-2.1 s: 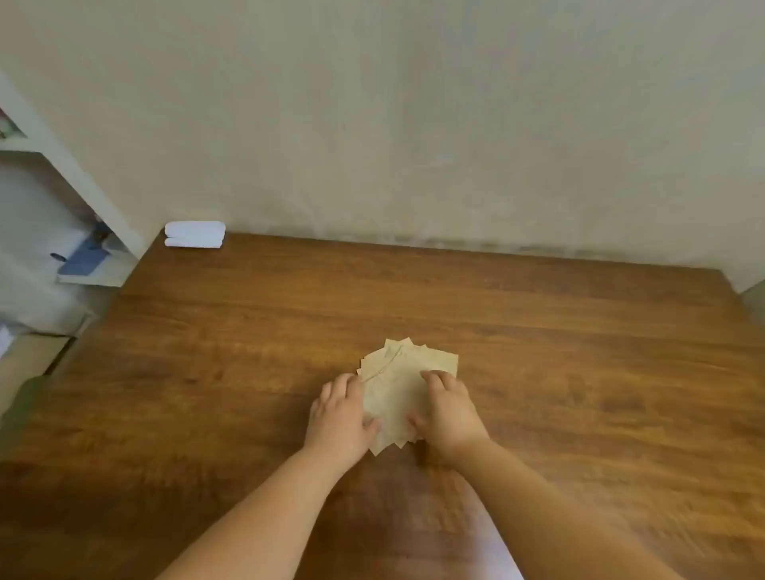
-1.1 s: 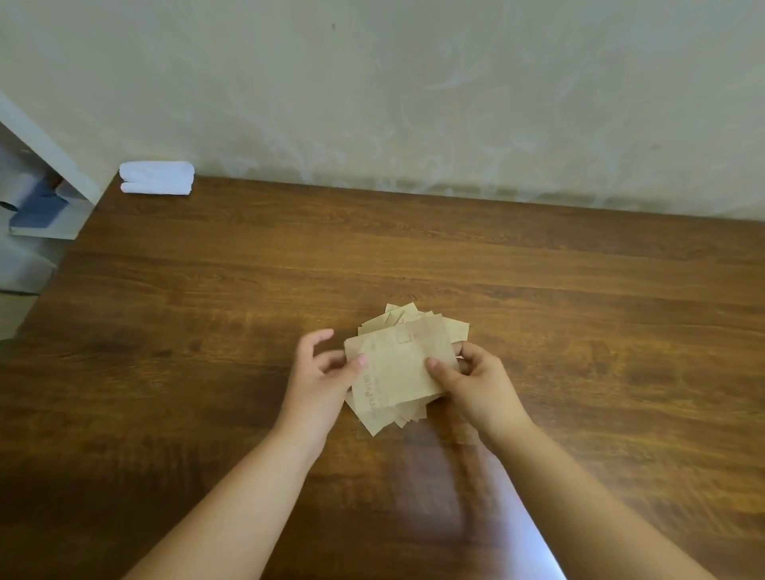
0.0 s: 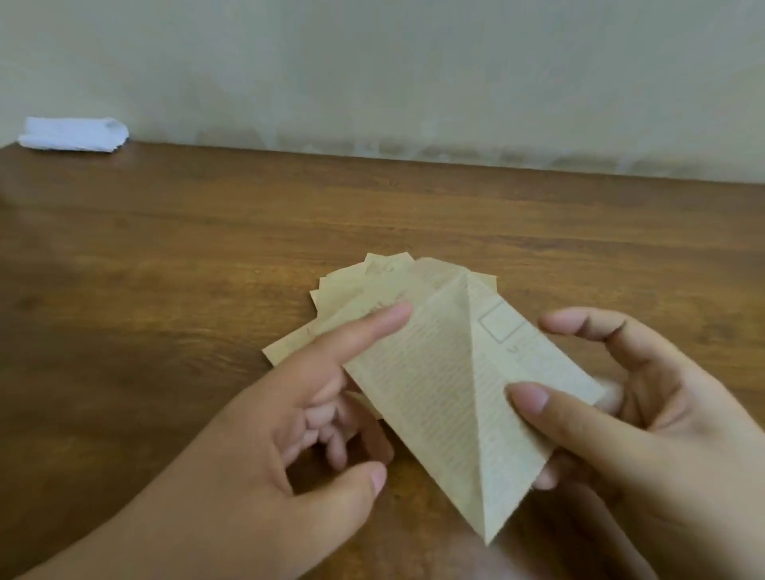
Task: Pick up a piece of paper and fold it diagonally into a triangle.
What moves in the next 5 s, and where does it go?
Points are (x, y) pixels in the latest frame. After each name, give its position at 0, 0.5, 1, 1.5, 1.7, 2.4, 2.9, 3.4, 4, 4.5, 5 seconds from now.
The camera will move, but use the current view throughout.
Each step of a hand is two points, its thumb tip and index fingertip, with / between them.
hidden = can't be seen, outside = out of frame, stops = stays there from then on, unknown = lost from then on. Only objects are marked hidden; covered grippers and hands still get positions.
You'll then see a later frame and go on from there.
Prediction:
brown printed paper sheet: (454, 377) (432, 401) (441, 410) (430, 340) (449, 354) (404, 505) (389, 539) (403, 549) (421, 529) (410, 534) (401, 545)
left hand: (390, 496)/(420, 315) (383, 447)/(440, 405) (424, 503)/(430, 436) (455, 513)/(427, 424) (484, 548)/(387, 449) (415, 509)/(428, 395) (437, 545)/(427, 445) (430, 534)/(440, 468) (418, 509)/(427, 451) (422, 516)/(431, 454) (443, 507)/(415, 448)
right hand: (516, 507)/(536, 340) (550, 500)/(478, 429) (551, 528)/(522, 467) (584, 443)/(503, 422) (587, 471)/(539, 422) (508, 516)/(552, 496) (494, 534)/(521, 498) outside/(491, 388) (497, 471)/(505, 414) (560, 472)/(517, 455) (605, 536)/(499, 427)

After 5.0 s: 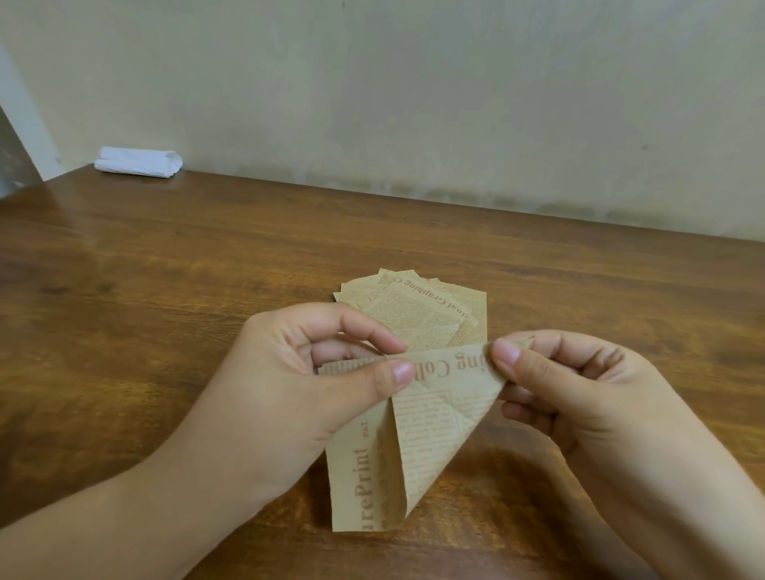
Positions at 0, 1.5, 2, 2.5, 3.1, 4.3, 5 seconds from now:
brown printed paper sheet: (409, 421) (472, 353) (475, 358) (490, 364) (476, 356) (485, 365) (492, 369)
left hand: (437, 395)/(420, 359) (490, 317)/(489, 289) (492, 320)/(496, 292) (499, 328)/(508, 300) (494, 322)/(495, 290) (500, 334)/(486, 281) (493, 331)/(502, 301)
right hand: (520, 371)/(475, 361) (579, 303)/(555, 304) (571, 294)/(565, 303) (606, 302)/(580, 306) (590, 301)/(577, 314) (546, 328)/(546, 358) (547, 327)/(553, 359)

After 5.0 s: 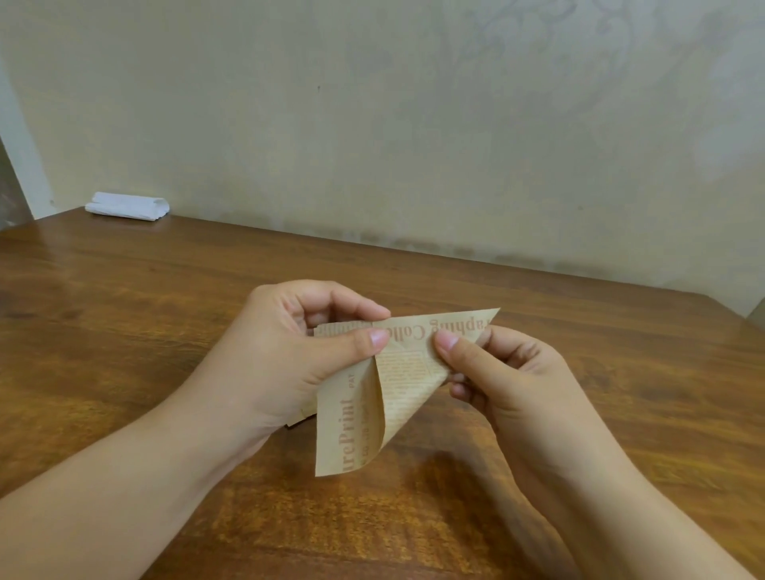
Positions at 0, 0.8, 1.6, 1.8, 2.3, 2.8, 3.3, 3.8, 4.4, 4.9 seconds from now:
brown printed paper sheet: (391, 378) (384, 372) (377, 391) (383, 395) (382, 400) (377, 447) (422, 437) (432, 437) (431, 434) (439, 440)
left hand: (392, 345)/(401, 320) (387, 342)/(395, 310) (393, 355)/(396, 327) (404, 364)/(403, 333) (398, 370)/(403, 347) (404, 412)/(409, 385) (461, 434)/(469, 395) (451, 431)/(458, 425) (444, 426)/(438, 448) (449, 427)/(449, 432)
right hand: (438, 342)/(441, 369) (472, 316)/(471, 334) (427, 354)/(422, 362) (424, 357)/(421, 372) (435, 359)/(422, 380) (412, 407)/(422, 426) (436, 411)/(441, 430) (440, 409)/(451, 413) (435, 456)/(439, 474) (441, 446)/(467, 455)

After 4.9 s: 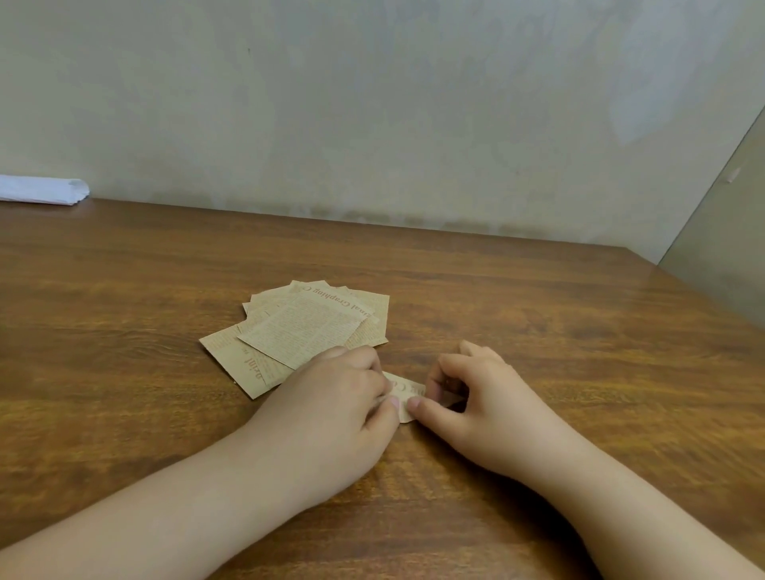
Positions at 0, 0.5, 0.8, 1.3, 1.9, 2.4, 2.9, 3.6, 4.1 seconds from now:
brown printed paper sheet: (399, 392) (401, 396) (401, 396) (397, 396) (379, 398) (360, 398) (370, 394) (365, 395) (380, 389)
left hand: (407, 378)/(408, 385) (410, 382)/(412, 383) (410, 384)/(412, 383) (414, 385)/(407, 383) (388, 396)/(398, 358) (345, 405)/(364, 376) (356, 403)/(370, 412) (341, 410)/(377, 416) (393, 426)/(376, 398)
right hand: (402, 397)/(425, 402) (416, 398)/(447, 403) (448, 394)/(471, 403) (415, 399)/(433, 406) (404, 404)/(425, 414) (404, 404)/(425, 415) (385, 410)/(407, 416) (417, 407)/(440, 422) (402, 390)/(415, 362)

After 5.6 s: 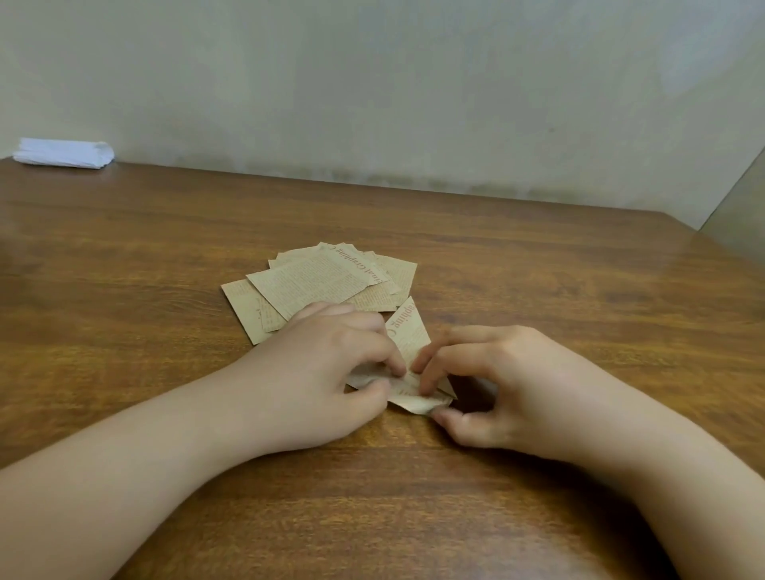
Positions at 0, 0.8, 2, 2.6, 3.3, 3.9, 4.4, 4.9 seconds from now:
brown printed paper sheet: (409, 356) (412, 354) (403, 374) (401, 373) hidden hidden hidden hidden
left hand: (399, 384)/(419, 378) (425, 395)/(402, 403) (418, 405)/(396, 409) (409, 403)/(391, 407) unknown
right hand: (438, 418)/(415, 397) (437, 418)/(427, 381) (443, 402)/(413, 408) (450, 407)/(411, 412) unknown

